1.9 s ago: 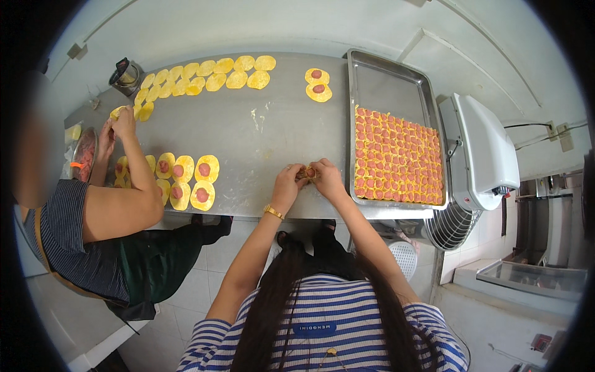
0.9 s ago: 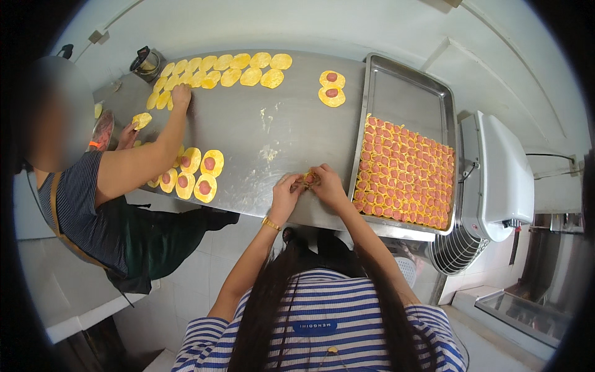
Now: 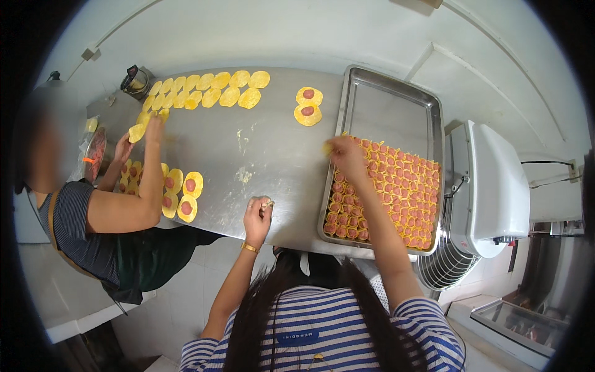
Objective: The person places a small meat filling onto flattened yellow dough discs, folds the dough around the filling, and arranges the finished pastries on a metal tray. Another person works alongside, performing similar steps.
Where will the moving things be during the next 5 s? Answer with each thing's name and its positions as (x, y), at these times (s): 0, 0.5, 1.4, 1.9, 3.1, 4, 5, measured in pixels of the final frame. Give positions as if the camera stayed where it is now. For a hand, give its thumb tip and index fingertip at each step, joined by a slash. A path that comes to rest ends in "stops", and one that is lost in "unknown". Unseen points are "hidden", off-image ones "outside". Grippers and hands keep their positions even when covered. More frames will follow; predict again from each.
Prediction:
yellow meat dumpling: (330, 148) (348, 126) (348, 131) stops
yellow dough disc with meat filling: (308, 113) (308, 113) (308, 113) (302, 124) (272, 165) (275, 202) (275, 197)
small metal spatula: (267, 205) (268, 207) (293, 120) (287, 133) hidden hidden hidden
left hand: (269, 205)/(267, 202) (270, 206)/(267, 204) (296, 120)/(289, 117) (291, 133)/(286, 132) (260, 166)/(262, 162) (268, 200)/(267, 196) (271, 201)/(268, 195)
right hand: (329, 155)/(326, 145) (349, 129)/(346, 123) (354, 136)/(345, 130) (351, 134)/(346, 129) (328, 141)/(328, 132) (290, 203)/(295, 199) (285, 200)/(285, 193)

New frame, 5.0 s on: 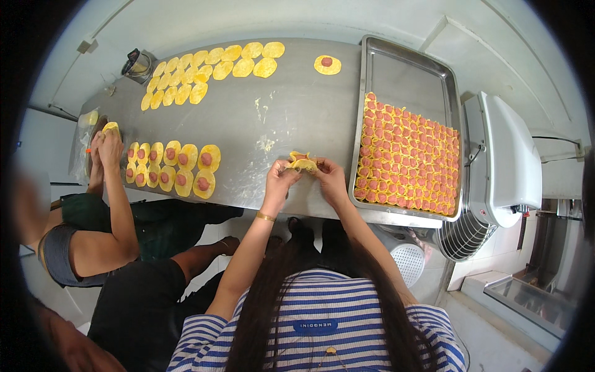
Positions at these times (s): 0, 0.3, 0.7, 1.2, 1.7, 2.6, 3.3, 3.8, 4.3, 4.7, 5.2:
yellow dough disc with meat filling: (302, 163) (306, 165) (310, 171) (312, 170) (305, 172) (314, 169) (319, 162) (383, 94) (376, 102) stops
yellow dough disc with meat filling: (327, 64) (327, 64) (327, 64) (327, 64) (327, 64) (327, 64) (327, 64) (327, 64) (327, 63) (323, 98) (316, 151)
small metal spatula: hidden hidden hidden hidden hidden hidden (290, 138) (309, 82) (312, 75) (312, 116) (305, 171)
left hand: (294, 170)/(291, 164) (299, 173)/(298, 168) (308, 177)/(301, 170) (312, 175)/(306, 167) (308, 176)/(303, 169) (309, 175)/(306, 165) (292, 142)/(291, 135) (316, 82)/(305, 81) (317, 74)/(308, 72) (314, 116)/(309, 114) (310, 170)/(303, 169)
right hand: (310, 168)/(309, 161) (314, 170)/(314, 158) (318, 169)/(312, 159) (320, 172)/(314, 163) (315, 173)/(307, 166) (323, 170)/(317, 163) (327, 164)/(317, 157) (384, 99)/(381, 89) (381, 106)/(374, 102) (382, 106)/(375, 102) (381, 100)/(367, 92)

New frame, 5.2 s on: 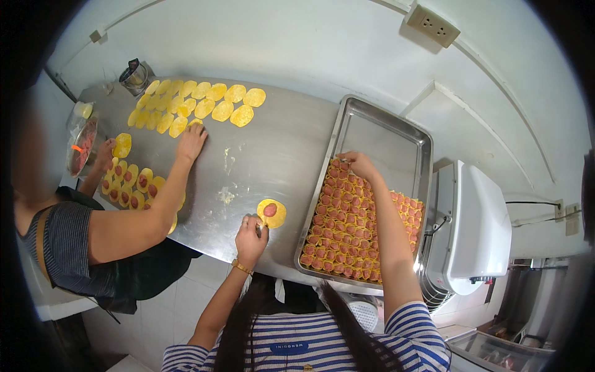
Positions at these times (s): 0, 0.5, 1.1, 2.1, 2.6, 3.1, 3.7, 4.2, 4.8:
yellow dough disc with meat filling: (271, 212) (271, 212) (271, 212) (271, 212) (271, 212) (272, 210) (262, 209) (258, 224) (260, 224)
left hand: (265, 227)/(259, 224) (265, 227)/(259, 225) (265, 227)/(259, 224) (265, 227)/(259, 224) (265, 227)/(259, 224) (263, 219)/(259, 214) (247, 202)/(255, 198) (245, 216)/(254, 212) (251, 224)/(254, 216)
right hand: (350, 165)/(338, 154) (341, 160)/(336, 156) (345, 158)/(340, 156) (347, 164)/(343, 165) (345, 165)/(335, 159) (352, 165)/(346, 163) (288, 209)/(293, 196) (276, 220)/(273, 218) (276, 226)/(274, 222)

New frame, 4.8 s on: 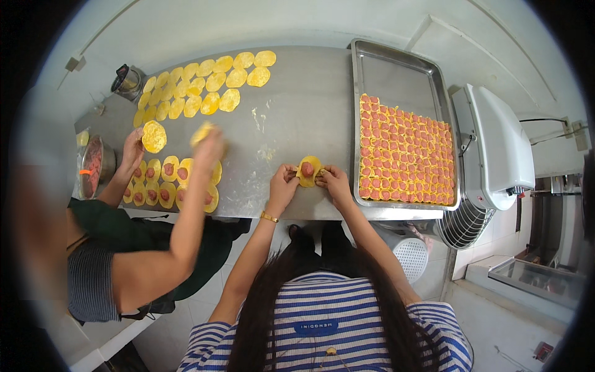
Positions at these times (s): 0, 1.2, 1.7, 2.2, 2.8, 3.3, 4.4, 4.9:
yellow dough disc with meat filling: (309, 171) (314, 180) (314, 181) (317, 180) (315, 178) (319, 176) (387, 94) (378, 101)
small metal spatula: hidden hidden hidden hidden hidden hidden (269, 224) (256, 287)
left hand: (295, 177)/(296, 169) (304, 188)/(301, 180) (311, 188)/(307, 178) (315, 188)/(306, 180) (316, 186)/(311, 178) (314, 182)/(311, 173) (270, 226)/(267, 220) (258, 286)/(252, 281)
right hand: (321, 173)/(317, 170) (319, 185)/(316, 172) (324, 179)/(317, 169) (326, 180)/(320, 174) (322, 179)/(315, 169) (327, 178)/(321, 169) (379, 97)/(379, 90) (377, 104)/(370, 101)

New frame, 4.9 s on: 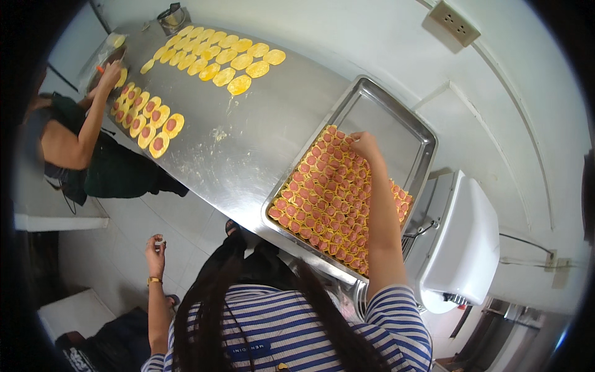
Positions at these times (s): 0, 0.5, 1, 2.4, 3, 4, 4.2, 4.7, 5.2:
yellow dough disc with meat filling: (159, 144) (159, 144) (159, 144) (241, 179) (236, 173) (240, 184) stops
small metal spatula: (160, 244) (171, 240) (159, 162) hidden hidden hidden hidden hidden hidden
left hand: (161, 244)/(160, 237) (175, 240)/(173, 235) (160, 162)/(158, 160) (232, 171)/(242, 169) (235, 173)/(238, 169) (240, 190)/(242, 179) (243, 192)/(244, 181) (243, 191)/(242, 182) (240, 188)/(240, 179)
right hand: (352, 145)/(348, 140) (354, 140)/(351, 137) (366, 144)/(365, 131) (255, 184)/(256, 179) (245, 181)/(248, 175) (254, 187)/(254, 174) (254, 191)/(253, 183) (250, 189)/(249, 179) (254, 188)/(253, 176)

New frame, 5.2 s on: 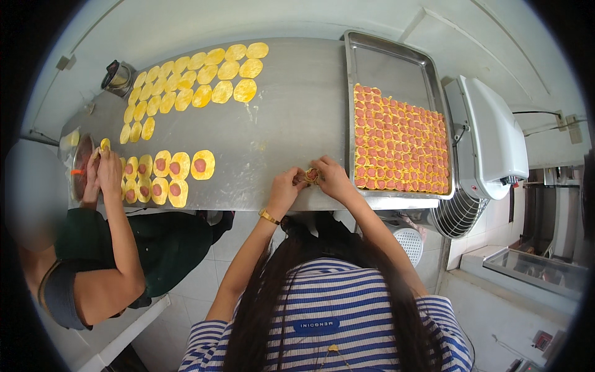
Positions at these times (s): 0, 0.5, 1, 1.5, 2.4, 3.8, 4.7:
yellow dough disc with meat filling: (311, 175) (303, 175) (297, 177) (318, 156) (327, 161) (330, 148) (330, 148)
yellow dough disc with meat filling: (203, 165) (203, 165) (203, 165) (203, 165) (204, 165) (285, 159) (298, 173)
small metal spatula: hidden hidden hidden (249, 175) (204, 182) hidden hidden
left hand: (307, 181)/(302, 174) (288, 174)/(291, 171) (288, 168)/(297, 165) (246, 177)/(249, 172) (207, 178)/(202, 181) (267, 161)/(277, 152) (290, 181)/(287, 175)
right hand: (320, 174)/(312, 164) (309, 180)/(299, 164) (297, 179)/(287, 168) (319, 158)/(314, 147) (333, 164)/(322, 158) (301, 163)/(299, 158) (304, 175)/(303, 168)

